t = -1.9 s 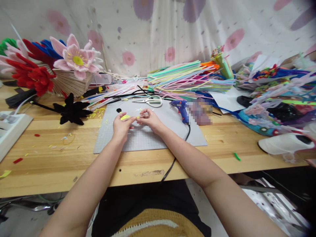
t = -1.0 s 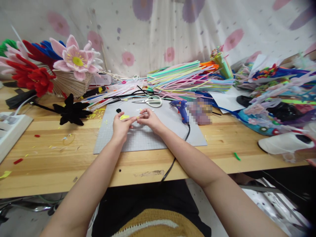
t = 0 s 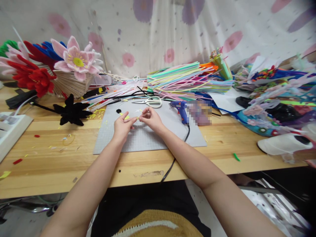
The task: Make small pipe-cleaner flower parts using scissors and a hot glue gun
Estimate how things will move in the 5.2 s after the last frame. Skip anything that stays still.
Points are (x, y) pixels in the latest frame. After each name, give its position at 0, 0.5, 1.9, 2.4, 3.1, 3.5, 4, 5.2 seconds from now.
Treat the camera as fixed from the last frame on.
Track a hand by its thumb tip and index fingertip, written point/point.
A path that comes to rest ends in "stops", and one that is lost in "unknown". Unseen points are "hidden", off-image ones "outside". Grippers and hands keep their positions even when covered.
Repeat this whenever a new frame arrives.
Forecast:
left hand: (138, 118)/(128, 111) (137, 119)/(130, 112) (138, 119)/(129, 118) (138, 118)/(131, 116) (137, 118)/(127, 116) (137, 118)/(129, 114) (137, 118)/(129, 113) (134, 117)/(124, 114)
right hand: (139, 118)/(144, 113) (139, 118)/(145, 113) (136, 123)/(141, 116) (138, 120)/(143, 115) (137, 120)/(142, 114) (137, 120)/(143, 114) (137, 119)/(144, 113) (176, 112)/(180, 110)

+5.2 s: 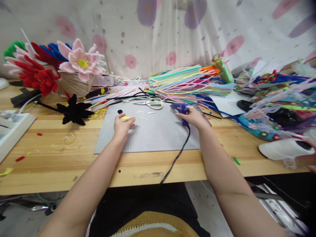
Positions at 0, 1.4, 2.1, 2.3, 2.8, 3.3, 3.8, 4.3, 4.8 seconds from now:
blue hot glue gun: (182, 111) (156, 119) (156, 118) (156, 118) (157, 118) (157, 118) (156, 118) (166, 113) (185, 105)
right hand: (176, 114)/(180, 112) (153, 124)/(153, 123) (153, 124)/(153, 123) (152, 124)/(153, 123) (153, 124)/(154, 124) (153, 123)/(154, 123) (153, 124)/(153, 123) (161, 117)/(164, 122) (178, 105)/(179, 114)

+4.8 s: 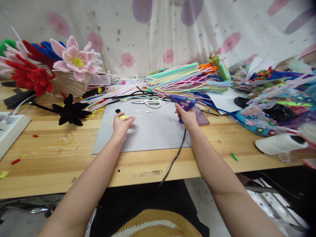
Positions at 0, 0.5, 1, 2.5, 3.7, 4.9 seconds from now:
blue hot glue gun: (183, 103) (177, 106) hidden (177, 109) stops
left hand: (135, 117)/(124, 114) (133, 118)/(123, 115) (133, 118)/(123, 115) (136, 119)/(123, 112) (137, 120)/(125, 112) (137, 117)/(136, 101)
right hand: (175, 104)/(176, 112) (171, 109)/(175, 109) (161, 107)/(165, 99) (136, 123)/(140, 116) (138, 121)/(142, 116) (157, 115)/(154, 113)

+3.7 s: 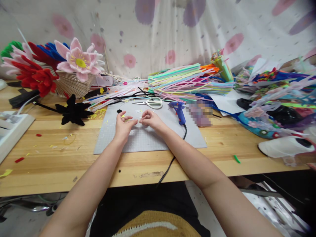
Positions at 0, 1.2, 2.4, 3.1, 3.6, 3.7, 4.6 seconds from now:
left hand: (138, 120)/(126, 113) (138, 117)/(138, 102) (124, 109)/(126, 108) (100, 104)/(96, 104) (112, 105)/(113, 108) (110, 104)/(115, 110) (148, 114)/(149, 105)
right hand: (140, 122)/(143, 117) (159, 116)/(156, 114) (137, 125)/(138, 114) (144, 117)/(140, 113) (158, 109)/(154, 106) (157, 110)/(152, 106) (154, 114)/(150, 107)

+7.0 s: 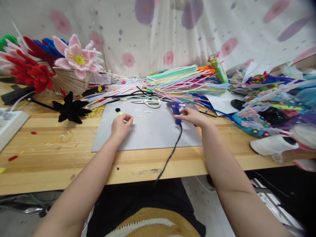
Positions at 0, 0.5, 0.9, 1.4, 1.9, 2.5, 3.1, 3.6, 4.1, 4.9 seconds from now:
blue hot glue gun: (176, 109) (178, 102) (154, 115) (152, 116) (152, 116) (152, 116) (158, 115) (178, 108) (178, 111) (178, 111)
small yellow strip: (134, 122) (134, 122) (134, 122) (134, 122) (134, 122) (134, 122) (134, 122) (134, 122) (134, 122) (141, 118)
left hand: (132, 118)/(132, 119) (131, 118)/(130, 120) (131, 118)/(130, 120) (131, 119)/(131, 120) (132, 119)/(131, 120) (131, 118)/(131, 120) (131, 116)/(131, 117) (128, 115)/(127, 116) (124, 114)/(124, 114) (128, 117)/(128, 117)
right hand: (175, 117)/(180, 117) (171, 107)/(170, 109) (150, 121)/(152, 123) (149, 122)/(149, 119) (149, 122)/(148, 119) (149, 123)/(148, 119) (154, 120)/(157, 123) (172, 111)/(176, 112) (163, 125)/(168, 125) (143, 120)/(143, 118)

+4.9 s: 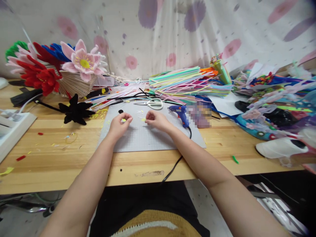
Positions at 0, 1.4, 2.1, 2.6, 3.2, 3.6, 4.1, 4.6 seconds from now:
small yellow strip: (144, 120) (142, 126) (142, 127) (141, 127) (145, 120) (142, 123) stops
thin white stamen: hidden (139, 123) (141, 122) (141, 122) (144, 119) (141, 122) stops
left hand: (131, 118)/(131, 119) (139, 125)/(138, 126) (138, 127)/(140, 121) (140, 125)/(140, 121) (139, 120)/(141, 126) (141, 122)/(140, 124) stops
right hand: (146, 122)/(146, 120) (145, 126)/(142, 121) (145, 127)/(142, 121) (144, 128)/(142, 122) (146, 119)/(148, 114) (144, 124)/(146, 118) stops

